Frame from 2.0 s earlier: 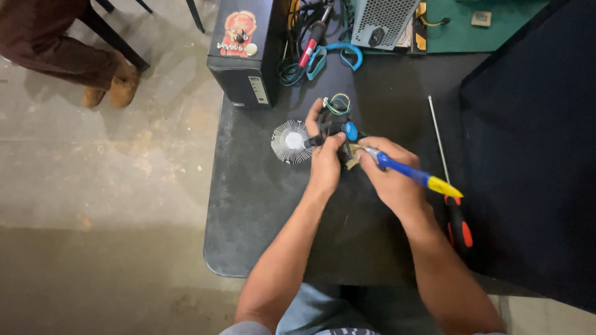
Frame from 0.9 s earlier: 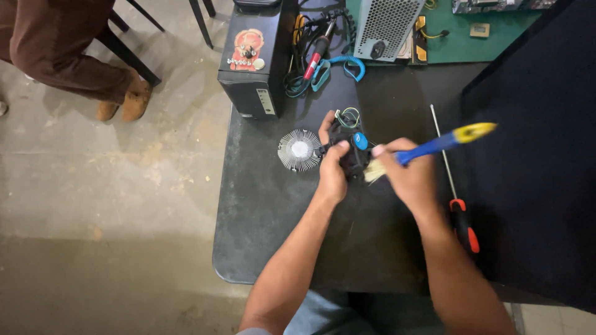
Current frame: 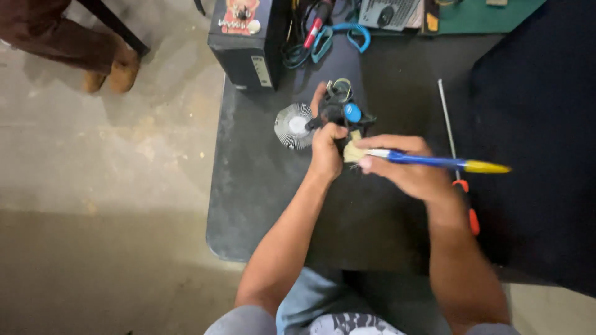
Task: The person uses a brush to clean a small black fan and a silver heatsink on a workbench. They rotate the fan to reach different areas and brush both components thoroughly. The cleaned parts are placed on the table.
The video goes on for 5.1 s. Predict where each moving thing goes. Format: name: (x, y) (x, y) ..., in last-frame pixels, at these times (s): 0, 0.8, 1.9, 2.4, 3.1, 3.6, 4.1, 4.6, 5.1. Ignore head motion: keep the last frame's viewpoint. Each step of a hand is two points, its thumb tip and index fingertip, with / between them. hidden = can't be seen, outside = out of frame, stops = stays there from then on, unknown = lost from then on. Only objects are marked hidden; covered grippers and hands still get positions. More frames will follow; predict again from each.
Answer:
blue and yellow paintbrush: (419, 160) (415, 139) (447, 141) (446, 127) (429, 149) (428, 146) (445, 142) (475, 138) (440, 157)
left hand: (349, 124)/(351, 124) (337, 122)/(346, 121) (353, 133)/(357, 132) (354, 125)/(352, 123) (347, 102)/(350, 87) (344, 110)/(347, 82) (343, 122)/(346, 82) (333, 125)/(335, 75) (350, 136)/(344, 115)
right hand: (363, 162)/(358, 146) (366, 151)/(362, 155) (386, 132)/(382, 122) (395, 127)/(389, 139) (378, 138)/(377, 132) (375, 141)/(373, 129) (385, 132)/(384, 120) (436, 118)/(419, 116) (388, 137)/(384, 130)

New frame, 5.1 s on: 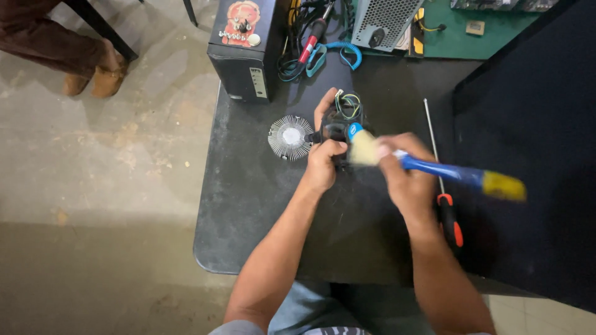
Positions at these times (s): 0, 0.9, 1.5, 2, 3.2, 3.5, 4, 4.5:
black cooling fan with blue label: (344, 132) (361, 143) (372, 147) (357, 139) (331, 132) (339, 130) (334, 131) (334, 132)
blue and yellow paintbrush: (430, 168) (445, 166) (458, 169) (466, 164) (396, 176) (408, 180) (401, 190) (476, 160)
left hand: (344, 147)/(338, 128) (366, 169)/(364, 99) (395, 177)/(386, 113) (367, 152)/(354, 99) (307, 116)/(339, 106) (309, 113)/(349, 102) (320, 116)/(299, 99) (294, 104)/(335, 94)
right hand: (381, 149)/(378, 142) (389, 149)/(387, 145) (393, 162)/(386, 170) (425, 148)/(410, 138) (350, 185)/(344, 177) (356, 165)/(356, 156) (351, 174)/(347, 172) (417, 138)/(409, 132)

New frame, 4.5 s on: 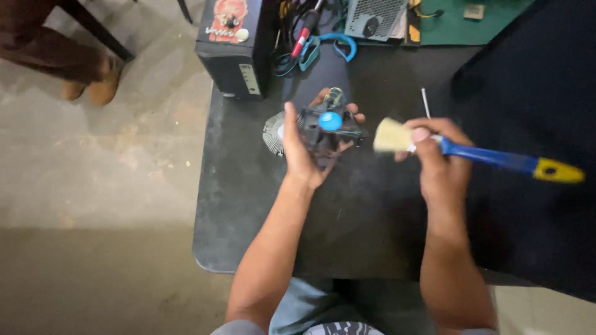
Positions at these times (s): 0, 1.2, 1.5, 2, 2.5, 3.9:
black cooling fan with blue label: (327, 129) (319, 124) (340, 132) (382, 106) (357, 113) (320, 121)
blue and yellow paintbrush: (472, 154) (434, 164) (428, 162) (450, 154) (424, 170) (418, 185)
left hand: (285, 103)/(327, 90) (287, 100)/(314, 90) (311, 101)/(345, 95) (322, 111)/(324, 89) (299, 120)/(311, 84) (286, 102)/(324, 83)
right hand: (411, 133)/(403, 127) (396, 135)/(393, 116) (388, 128)/(385, 115) (407, 118)/(420, 108) (381, 130)/(397, 118) (374, 149)/(391, 130)

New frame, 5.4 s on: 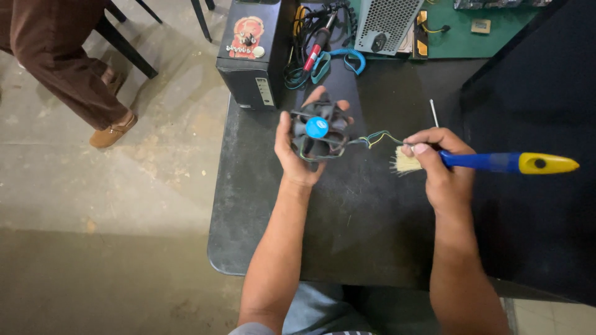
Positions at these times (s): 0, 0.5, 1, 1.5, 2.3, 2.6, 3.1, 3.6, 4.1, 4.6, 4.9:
black cooling fan with blue label: (319, 130) (303, 127) (297, 125) (305, 128) (336, 144) (349, 151) (360, 155) (363, 153) (360, 154) (356, 155) (372, 160)
blue and yellow paintbrush: (475, 162) (372, 177) (367, 167) (371, 169) (440, 150) (435, 176) (446, 181) (445, 180) (440, 179) (490, 171) (454, 174)
left hand: (284, 113)/(321, 87) (262, 114)/(300, 84) (258, 115)/(298, 86) (262, 116)/(307, 89) (313, 126)/(345, 98) (333, 139)/(359, 108) (352, 144)/(373, 112) (358, 146)/(375, 107) (353, 145)/(371, 107) (348, 150)/(368, 110) (374, 177)/(383, 113)
right hand: (414, 142)/(408, 140) (364, 179)/(359, 177) (359, 172)/(359, 174) (356, 168)/(356, 173) (425, 143)/(427, 146) (398, 153)/(389, 135) (400, 149)/(392, 134) (393, 148)/(393, 130) (389, 146)/(391, 132) (431, 141)/(434, 125) (387, 151)/(388, 140)

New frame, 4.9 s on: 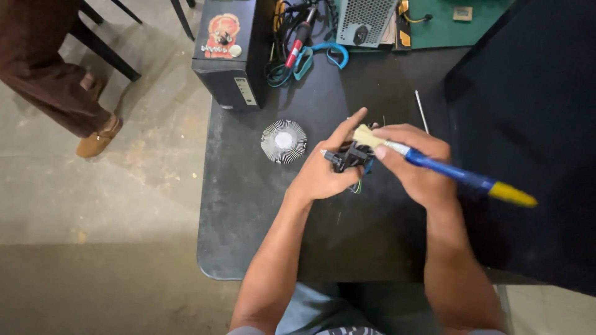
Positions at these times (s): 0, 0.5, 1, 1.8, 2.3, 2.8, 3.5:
black cooling fan with blue label: (357, 156) (354, 151) (331, 137) (347, 131) (378, 115) (380, 117) (365, 133)
blue and yellow paintbrush: (438, 167) (445, 169) (400, 125) (376, 126) stops
round silver heatsink: (283, 141) (283, 141) (283, 141) (283, 141) (283, 141) (286, 140) (354, 146)
left hand: (360, 174)/(365, 108) (359, 173)/(359, 106) (316, 133)/(317, 94) (358, 137)/(297, 97) (320, 119)/(312, 100) (305, 166)/(274, 117) (363, 176)/(351, 108)
right hand: (371, 147)/(371, 136) (379, 145)/(378, 140) (386, 125)/(398, 133) (355, 147)/(365, 117) (414, 111)/(391, 101) (415, 107)/(384, 101) (385, 124)/(357, 122)

